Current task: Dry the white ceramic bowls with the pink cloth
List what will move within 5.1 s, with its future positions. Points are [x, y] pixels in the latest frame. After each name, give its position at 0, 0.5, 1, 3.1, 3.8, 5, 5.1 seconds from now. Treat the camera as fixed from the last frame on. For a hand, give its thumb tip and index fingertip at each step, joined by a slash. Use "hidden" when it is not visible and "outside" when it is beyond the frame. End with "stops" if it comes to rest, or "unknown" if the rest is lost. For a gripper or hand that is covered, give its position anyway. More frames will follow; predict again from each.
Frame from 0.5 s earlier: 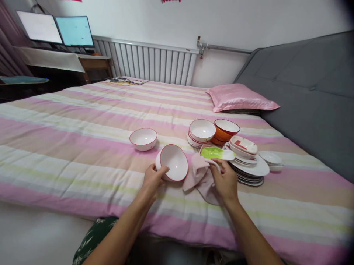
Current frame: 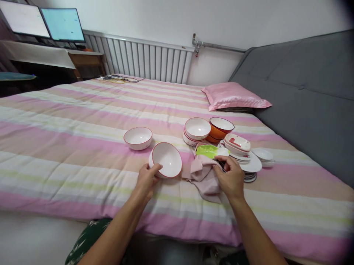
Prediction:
white ceramic bowl with red rim and flowers: [165, 160] [166, 160] [165, 160] [144, 151] [173, 166] [177, 168] [177, 168]
pink cloth: [203, 175] [199, 173] [199, 173] hidden [194, 172] [189, 177] [188, 176]
left hand: [162, 165]/[156, 166] [162, 165]/[156, 166] [161, 165]/[156, 167] [140, 157]/[137, 159] [168, 169]/[166, 166] [175, 183]/[179, 172] [175, 183]/[179, 172]
right hand: [216, 164]/[216, 157] [211, 166]/[212, 165] [214, 174]/[205, 172] unknown

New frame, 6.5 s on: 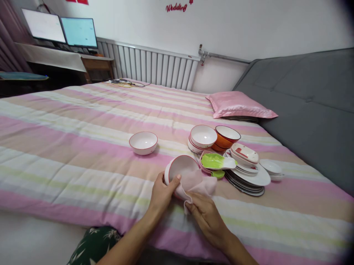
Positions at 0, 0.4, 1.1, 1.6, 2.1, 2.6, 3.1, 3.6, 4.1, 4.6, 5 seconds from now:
left hand: [178, 176]/[174, 173] [183, 177]/[177, 173] [181, 174]/[177, 170] [181, 183]/[173, 171] [184, 188]/[178, 177] [181, 183]/[176, 172] [186, 185]/[177, 169] [183, 183]/[177, 171] [184, 188]/[176, 177] [181, 182]/[175, 171] [183, 188]/[176, 179]
right hand: [188, 203]/[177, 193] [181, 213]/[178, 193] [191, 194]/[179, 188] [189, 198]/[177, 196] [187, 202]/[177, 199] [192, 192]/[182, 185] [191, 195]/[180, 191] [190, 195]/[178, 191] [188, 201]/[177, 202] [191, 189]/[182, 184] [187, 202]/[176, 200]

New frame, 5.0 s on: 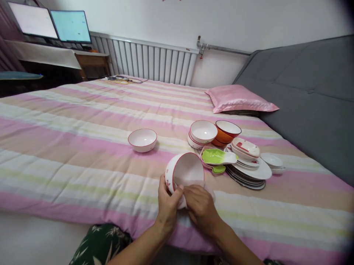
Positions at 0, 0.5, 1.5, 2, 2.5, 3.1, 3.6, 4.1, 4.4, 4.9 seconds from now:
white ceramic bowl with red rim and flowers: [185, 175] [183, 173] [182, 175] [183, 176] [176, 169] [180, 172] [197, 187] [202, 199] [201, 207] [200, 213]
pink cloth: [192, 186] [187, 179] [190, 170] [194, 174] [192, 173] [198, 175] [210, 183] [210, 169] [200, 171] [196, 177]
left hand: [183, 184]/[176, 175] [179, 178]/[174, 169] [182, 179]/[174, 165] [181, 178]/[175, 165] [167, 167]/[170, 163] [173, 174]/[171, 166] [195, 197]/[183, 172] [198, 205]/[197, 179] [196, 202]/[198, 190] [195, 195]/[195, 190]
right hand: [188, 199]/[177, 196] [190, 201]/[179, 182] [190, 181]/[182, 170] [197, 183]/[193, 164] [197, 187]/[196, 164] [201, 183]/[204, 182] [202, 181]/[202, 175] [213, 179]/[208, 169] [211, 187]/[200, 173] [206, 196]/[198, 182]

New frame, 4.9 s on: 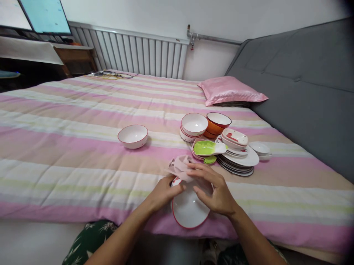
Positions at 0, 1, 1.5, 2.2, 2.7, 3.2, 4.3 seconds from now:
white ceramic bowl with red rim and flowers: [190, 202] [189, 200] [188, 201] [188, 195] [187, 193] [186, 195] [187, 191]
left hand: [185, 186]/[186, 182] [183, 185]/[188, 179] [182, 172]/[189, 172] [179, 174]/[185, 176] [177, 174]/[182, 175] [186, 187]/[188, 176] [181, 181]/[183, 172]
right hand: [195, 186]/[187, 174] [196, 175]/[191, 166] [195, 175]/[188, 170] [196, 173]/[194, 174] [197, 182]/[196, 169] [194, 180]/[183, 173] [196, 185]/[191, 159]

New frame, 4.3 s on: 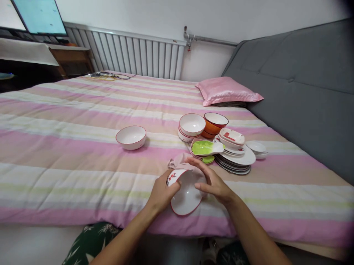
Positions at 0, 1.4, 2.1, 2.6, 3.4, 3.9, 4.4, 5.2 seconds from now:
white ceramic bowl with red rim and flowers: [185, 191] [184, 193] [186, 194] [185, 191] [183, 190] [177, 183] [178, 180] [181, 183]
pink cloth: [185, 163] [183, 174] [186, 171] [192, 173] [189, 170] [190, 178] [183, 184] [183, 176]
left hand: [180, 181]/[182, 172] [175, 178]/[179, 170] [181, 189]/[183, 174] [177, 182]/[181, 173] [179, 187]/[179, 169] [175, 184]/[170, 163] [173, 187]/[164, 163] [180, 194]/[181, 172]
right hand: [194, 185]/[189, 159] [190, 180]/[192, 175] [191, 175]/[180, 169] [192, 182]/[186, 161] [194, 174]/[184, 164] [188, 167]/[183, 163] [181, 172]/[178, 170] [191, 172]/[181, 166]

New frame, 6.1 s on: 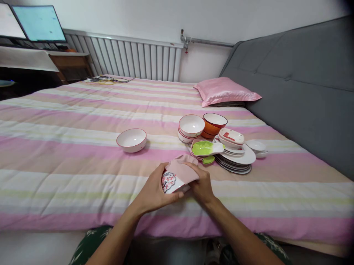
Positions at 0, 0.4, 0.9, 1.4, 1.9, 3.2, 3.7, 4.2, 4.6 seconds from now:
pink cloth: [184, 169] [183, 176] [185, 170] [188, 166] [184, 177] [179, 175] [186, 167] [185, 168] [182, 169]
left hand: [182, 193]/[176, 166] [184, 194]/[182, 164] [182, 192]/[178, 165] [182, 194]/[176, 164] [186, 193]/[183, 165] [183, 191]/[180, 164] [177, 187]/[179, 168] [183, 189]/[177, 166] [180, 184]/[178, 169]
right hand: [190, 176]/[182, 163] [191, 172]/[181, 165] [192, 172]/[183, 162] [190, 172]/[184, 162] [191, 171]/[184, 163] [190, 168]/[183, 162] [192, 172]/[183, 161] [191, 174]/[182, 162] [190, 176]/[181, 162]

